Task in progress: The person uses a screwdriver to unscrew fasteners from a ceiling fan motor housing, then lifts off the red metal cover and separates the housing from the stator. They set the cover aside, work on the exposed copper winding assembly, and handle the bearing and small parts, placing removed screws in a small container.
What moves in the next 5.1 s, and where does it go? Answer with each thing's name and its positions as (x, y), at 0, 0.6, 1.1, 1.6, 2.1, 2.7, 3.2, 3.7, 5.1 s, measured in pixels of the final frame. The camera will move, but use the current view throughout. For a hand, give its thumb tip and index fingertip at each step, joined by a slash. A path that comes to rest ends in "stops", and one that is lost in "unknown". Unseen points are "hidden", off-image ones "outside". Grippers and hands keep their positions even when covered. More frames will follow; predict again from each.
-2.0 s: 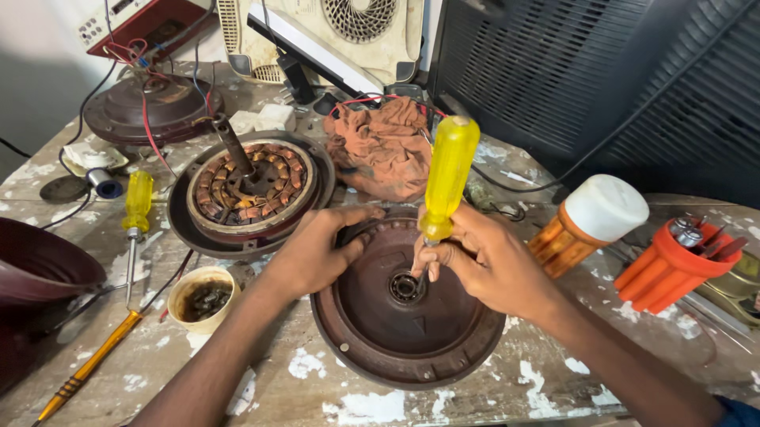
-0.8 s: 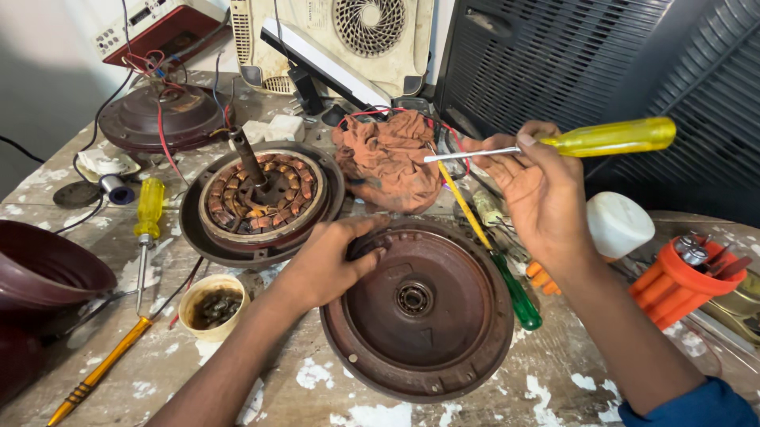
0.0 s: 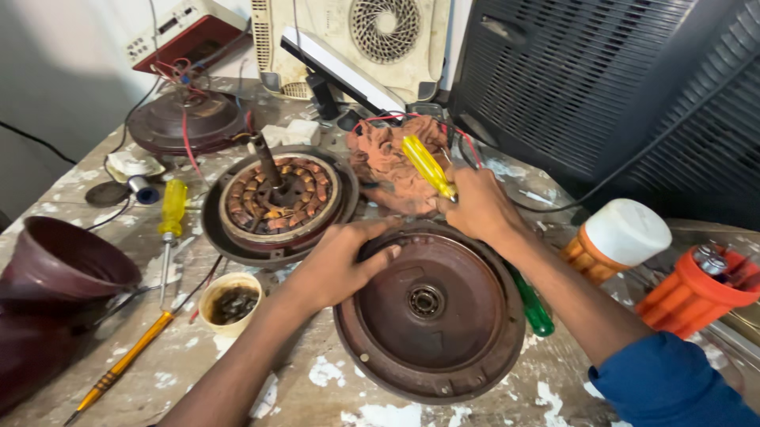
yellow-handled screwdriver: (442, 184) (402, 177) hidden hidden hidden hidden (389, 185) stops
fan housing with copper-wound stator: (280, 200) (280, 200) (288, 201) (297, 200) (292, 199) (289, 200) (287, 197) (299, 199) (290, 198)
metal rotor ring: (280, 197) (280, 197) (288, 197) (296, 197) (294, 196) (291, 198) (289, 197) (301, 199) (292, 198)
left hand: (395, 253)/(394, 223) (253, 214)/(238, 180) (264, 192)/(243, 157) (222, 147)/(226, 186) (232, 153)/(226, 172) (228, 149)/(223, 161) (231, 148)/(228, 166) (229, 156)/(225, 174) (238, 154)/(232, 175)
right hand: (437, 202)/(445, 185) (399, 196)/(413, 179) (345, 201)/(347, 185) (352, 209)/(351, 194) (326, 205)/(320, 143) (322, 184)/(299, 187) (306, 186)/(287, 185) (338, 153)/(327, 109) (311, 171)/(292, 172)

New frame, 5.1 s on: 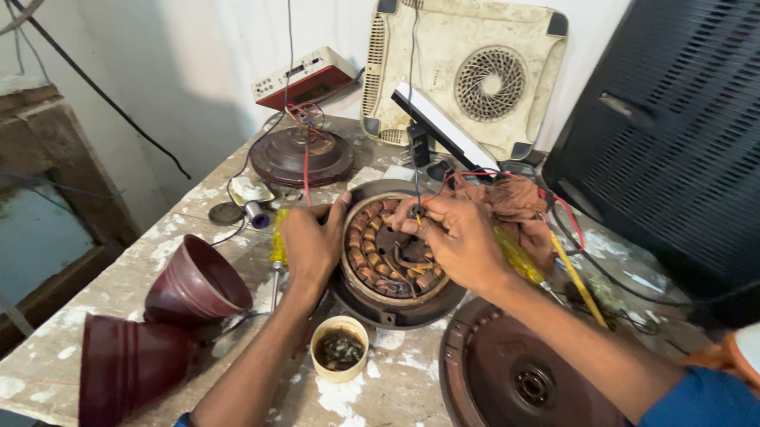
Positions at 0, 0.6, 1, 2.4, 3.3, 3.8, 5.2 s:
left hand: (346, 196)/(332, 213) (345, 197)/(334, 214) (347, 196)/(337, 212) (344, 202)/(335, 215) (341, 206)/(333, 223) (336, 206)/(328, 225) (376, 194)/(387, 200)
right hand: (416, 224)/(399, 222) (420, 229)/(401, 234) (417, 236)/(398, 233) (396, 230)/(395, 224) (415, 219)/(408, 193) (454, 240)/(453, 248) (455, 208)/(462, 240)

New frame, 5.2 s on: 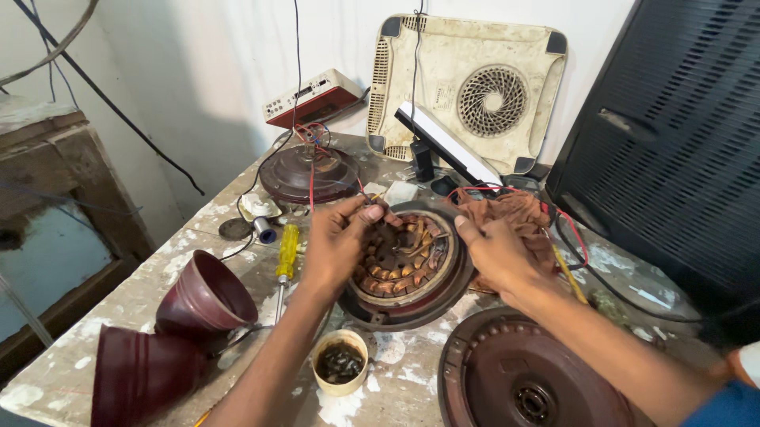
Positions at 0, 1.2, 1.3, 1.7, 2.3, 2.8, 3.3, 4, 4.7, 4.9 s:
fan housing with copper-wound stator: (401, 259) (415, 244) (392, 239) (384, 231) (369, 234) (383, 233) (385, 237) (394, 241) (385, 243) (396, 238)
left hand: (380, 210)/(390, 215) (340, 211)/(352, 209) (329, 207)/(347, 211) (323, 201)/(345, 207) (319, 207)/(341, 209) (325, 195)/(344, 205) (325, 192)/(343, 200) (340, 185)/(351, 197) (334, 190)/(348, 198) (336, 190)/(354, 201)
right hand: (459, 222)/(466, 254) (418, 194)/(450, 216) (393, 198)/(427, 226) (392, 233)/(420, 181) (361, 287)/(409, 183) (374, 281)/(425, 186) (376, 290)/(429, 192) (380, 296)/(443, 204) (375, 299)/(432, 206) (389, 295)/(444, 198)

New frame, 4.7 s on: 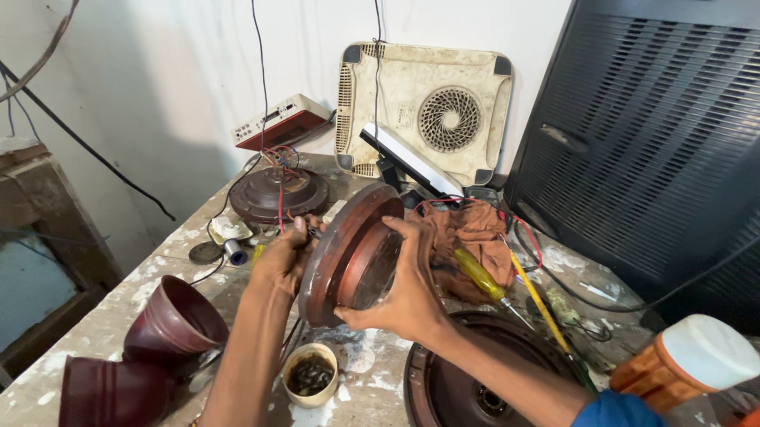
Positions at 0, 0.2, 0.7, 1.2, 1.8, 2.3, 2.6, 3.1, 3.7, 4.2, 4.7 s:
fan housing with copper-wound stator: (353, 256) (363, 251) (407, 265) (395, 265) (380, 280) (381, 283) (379, 284) (379, 281) (375, 281) stops
metal rotor ring: hidden hidden (398, 261) (391, 260) (380, 278) (381, 280) (380, 281) (379, 279) stops
left hand: (303, 208)/(316, 216) (304, 208)/(322, 218) (351, 213)/(361, 216) (359, 211)/(366, 208) (364, 224)/(368, 220) (372, 229)/(371, 228) (375, 231)/(373, 228) (375, 237)/(363, 227) (342, 307)/(325, 279) (343, 325)/(323, 244) (344, 322)/(326, 245)
right hand: (343, 310)/(391, 218) (357, 305)/(404, 210) (422, 317)/(442, 224) (424, 316)/(417, 265) (432, 315)/(414, 259) (443, 258)/(423, 234) (420, 271)/(417, 253) (414, 249)/(421, 243) (415, 245)/(428, 243) (415, 323)/(389, 228) (416, 314)/(399, 247)

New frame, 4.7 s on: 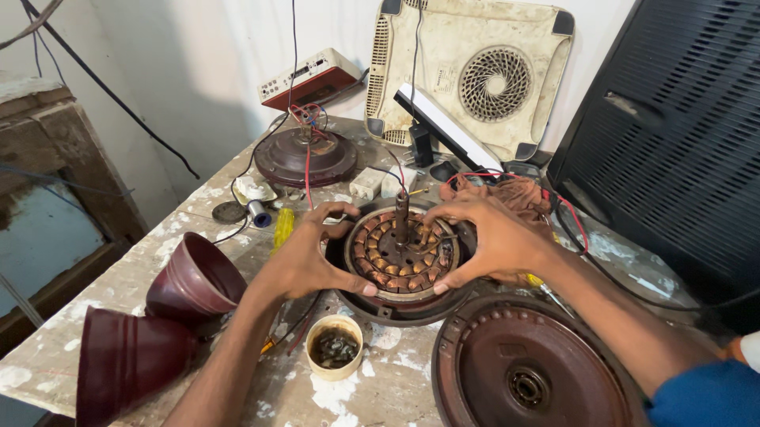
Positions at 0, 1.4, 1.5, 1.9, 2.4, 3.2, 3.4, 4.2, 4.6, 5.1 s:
metal rotor ring: (401, 253) (401, 252) (401, 252) (399, 248) (399, 247) (402, 215) (402, 209) (455, 135) (476, 85) (472, 134)
left hand: (368, 295)/(352, 213) (373, 301)/(346, 196) (372, 301)/(344, 194) (373, 305)/(354, 181) (374, 300)/(345, 174) (370, 267)/(317, 142) (368, 250)/(306, 127) (406, 79)/(417, 44) (421, 25)/(412, 28) (400, 98)/(401, 118)
right hand: (445, 293)/(430, 220) (444, 302)/(428, 210) (437, 308)/(420, 198) (431, 305)/(425, 186) (433, 298)/(413, 206) (437, 270)/(428, 165) (438, 255)/(429, 156) (556, 140)/(458, 145) (619, 80)/(488, 122) (552, 179)/(538, 159)

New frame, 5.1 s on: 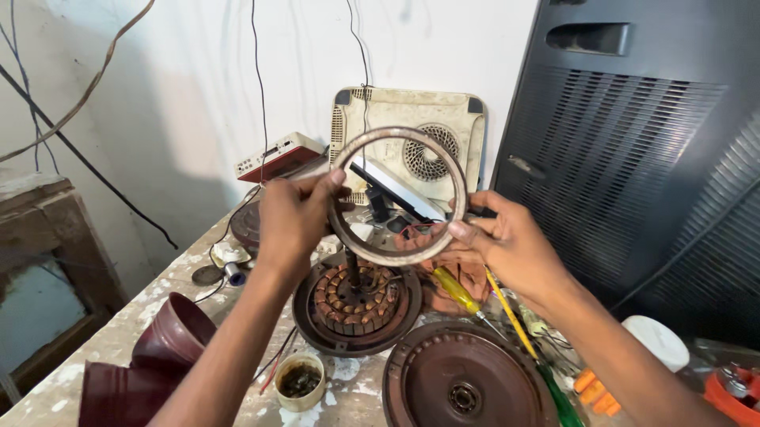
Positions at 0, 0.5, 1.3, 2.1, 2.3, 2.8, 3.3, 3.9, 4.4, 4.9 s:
metal rotor ring: (397, 196) (444, 239) (455, 272) (451, 293) (452, 310) (469, 361) (487, 388) (477, 399) (463, 396) (462, 394)
left hand: (340, 174)/(345, 187) (386, 251)/(401, 244) (380, 275)/(402, 281) (363, 260)/(402, 256) (373, 273)/(401, 253) (408, 316)/(422, 289) (436, 363)/(424, 327) (431, 377)/(423, 336) (417, 381)/(412, 342) (429, 371)/(415, 335)
right hand: (456, 224)/(449, 210) (510, 241)/(497, 222) (523, 252)/(520, 246) (538, 318)/(529, 285) (540, 354)/(523, 318) (554, 412)/(535, 379) outside/(539, 420) outside/(526, 421) outside/(517, 420) outside/(515, 403)

